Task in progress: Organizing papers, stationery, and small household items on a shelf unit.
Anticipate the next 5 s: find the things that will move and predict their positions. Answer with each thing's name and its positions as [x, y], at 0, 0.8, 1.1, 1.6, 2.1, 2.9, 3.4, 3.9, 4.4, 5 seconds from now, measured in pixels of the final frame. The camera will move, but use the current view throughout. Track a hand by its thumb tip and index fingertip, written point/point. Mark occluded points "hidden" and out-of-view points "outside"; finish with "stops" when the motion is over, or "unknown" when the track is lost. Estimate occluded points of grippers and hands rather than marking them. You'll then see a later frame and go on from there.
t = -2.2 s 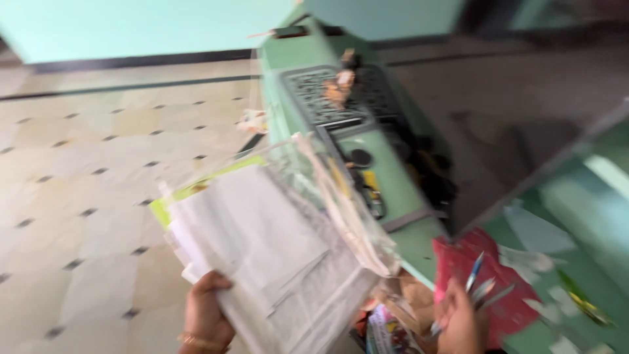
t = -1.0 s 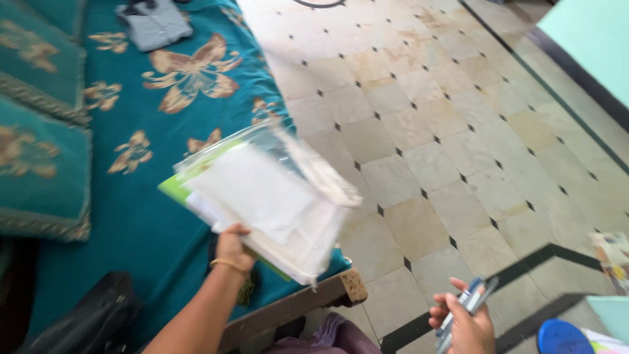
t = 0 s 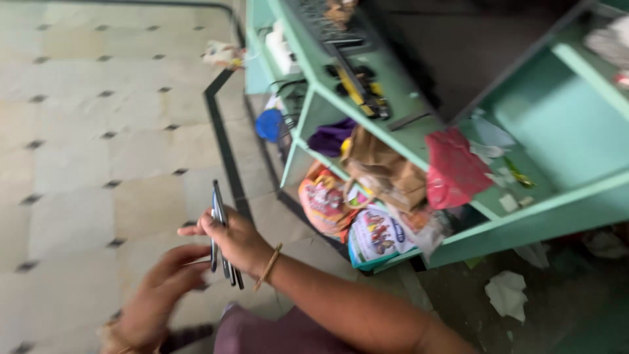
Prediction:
bunch of pens: [222, 236] [377, 178] [371, 169] [340, 157] [347, 156] [414, 156] [405, 147] [407, 145] [406, 145] [402, 147]
small yellow cardboard box: hidden [471, 104] [471, 104] [477, 100] [484, 96] [467, 158] [458, 148] [456, 137] stops
white square paper scrap: [508, 203] [508, 203] [508, 203] [508, 203] [508, 203] [508, 203] [493, 190] [481, 180] hidden hidden
left hand: [196, 274]/[205, 256] [377, 199]/[377, 198] [372, 189]/[373, 193] [349, 166]/[351, 160] [351, 174]/[341, 176] [424, 167]/[408, 175] [423, 153]/[403, 162] stops
right hand: [206, 217]/[203, 227] [387, 170]/[369, 179] [415, 184]/[414, 184] [417, 131]/[423, 130] [458, 135]/[460, 132] [431, 197]/[437, 186] [457, 207]/[475, 199] [465, 200]/[468, 197] [466, 174]/[468, 169] [475, 188]/[486, 177]

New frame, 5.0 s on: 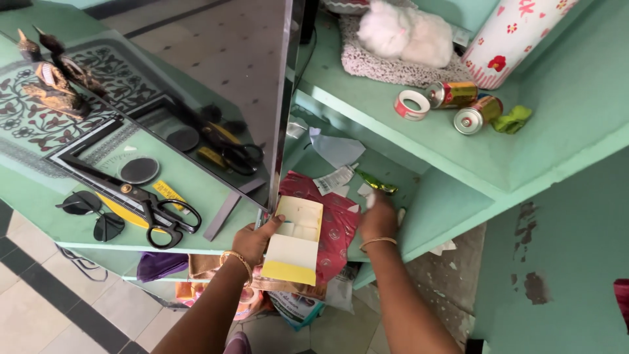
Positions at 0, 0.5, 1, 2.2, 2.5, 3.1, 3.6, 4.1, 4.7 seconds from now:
bunch of pens: [261, 219] [260, 218] [259, 219] [258, 223] [258, 228] [259, 219] [260, 211] [259, 208] [254, 207]
small yellow cardboard box: [294, 239] [293, 241] [291, 241] [288, 243] [293, 229] [293, 231] [292, 234] [289, 233] [283, 230]
crumpled clear plastic wrapper: [296, 128] [296, 128] [296, 128] hidden hidden hidden hidden [297, 157] [312, 167]
right hand: [363, 210]/[368, 192] [348, 212]/[348, 201] [330, 202]/[328, 196] [316, 165]/[317, 164] [308, 105]/[292, 103] [278, 112]/[270, 107] [271, 149]/[270, 140] [300, 160]/[298, 153] [326, 163]/[323, 153]

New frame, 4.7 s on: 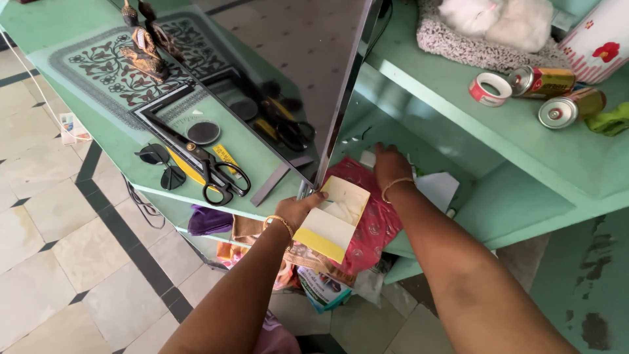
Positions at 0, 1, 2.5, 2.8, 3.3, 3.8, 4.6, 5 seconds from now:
crumpled clear plastic wrapper: [369, 158] [353, 207] hidden hidden hidden hidden hidden hidden
white paper scrap: hidden [380, 164] [380, 164] [376, 164] [368, 169] [359, 175] hidden hidden
right hand: [381, 158]/[379, 148] [369, 188]/[367, 181] [388, 181]/[387, 189] [373, 169]/[382, 160] [362, 171]/[372, 157] [356, 170]/[363, 172] [326, 145]/[323, 142] [360, 155]/[362, 153]

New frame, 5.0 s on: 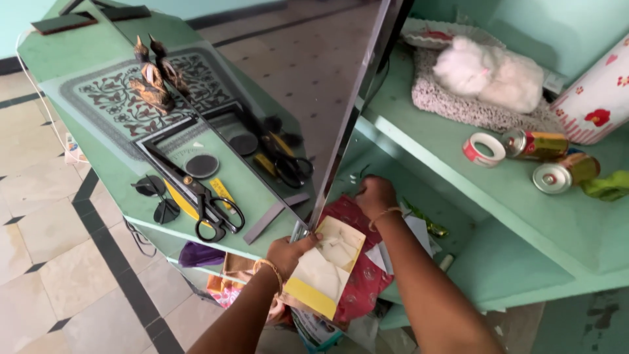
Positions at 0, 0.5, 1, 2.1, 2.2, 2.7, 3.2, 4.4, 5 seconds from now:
right hand: [358, 187]/[360, 185] [318, 275]/[321, 252] [344, 241]/[344, 234] [377, 217]/[370, 200] [378, 219]/[369, 207] [371, 223]/[384, 224] [358, 199]/[357, 192] [352, 190]/[358, 172] [370, 197]/[372, 194]

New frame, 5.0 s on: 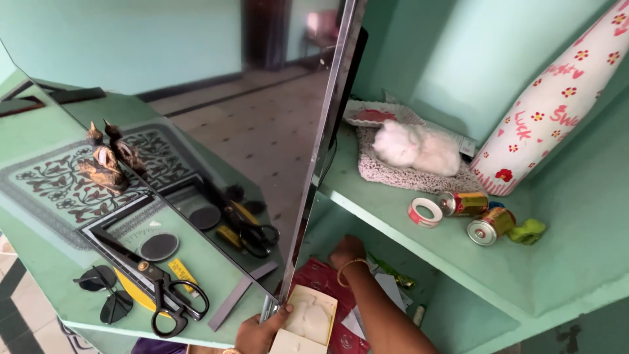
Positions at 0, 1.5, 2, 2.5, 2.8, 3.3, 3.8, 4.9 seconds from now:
bunch of pens: [269, 309] [270, 306] [264, 319] [252, 331] [246, 330] [242, 334] [221, 339] [244, 325]
small yellow cardboard box: [306, 326] [301, 338] outside outside outside outside outside outside
red patterned plastic bag: [339, 300] [339, 300] [326, 302] [330, 315] [308, 326] [304, 337] [317, 286] [314, 241]
pale blue lined paper piece: [385, 298] [385, 298] [385, 298] [395, 275] [349, 276] [330, 284] [356, 270] [342, 256]
left hand: [288, 308]/[282, 324] [288, 311]/[280, 330] [282, 335]/[272, 346] outside [263, 353]/outside outside outside [265, 339]/outside
right hand: [335, 253]/[337, 250] [443, 282]/[447, 284] [340, 328]/[346, 294] [374, 299]/[377, 290] [344, 310]/[341, 297] [307, 321]/[324, 289] [348, 275]/[354, 267] [378, 325]/[380, 305]

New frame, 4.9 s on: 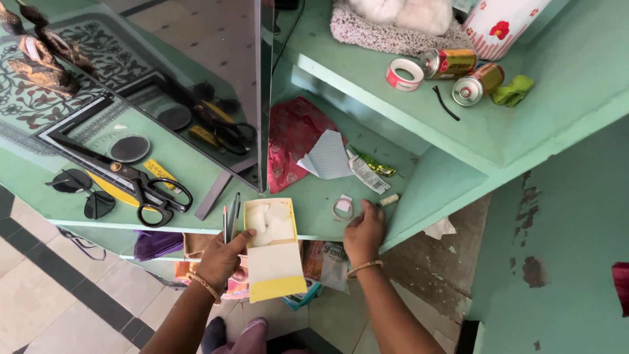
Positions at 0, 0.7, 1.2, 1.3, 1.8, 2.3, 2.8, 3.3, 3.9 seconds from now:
small yellow cardboard box: [273, 248] [277, 243] [275, 243] [276, 242] [274, 243] [274, 245] [276, 246] [274, 248] [273, 233]
white glue tube: [368, 174] [368, 174] [368, 174] [368, 174] [368, 174] [352, 162] [357, 163] [356, 194] [378, 171]
left hand: [252, 231]/[248, 244] [254, 225]/[251, 242] [252, 223]/[252, 243] [252, 222]/[252, 244] [251, 223]/[253, 249] [252, 224]/[253, 247] [253, 225]/[254, 248] [253, 227]/[254, 252] [253, 223]/[252, 221]
right hand: [361, 217]/[364, 200] [342, 205]/[342, 203] [348, 206]/[341, 201] [348, 214]/[342, 210] [357, 218]/[352, 211] [352, 173]/[362, 163] [362, 161]/[356, 163] [350, 186]/[350, 199] [391, 185]/[402, 156]

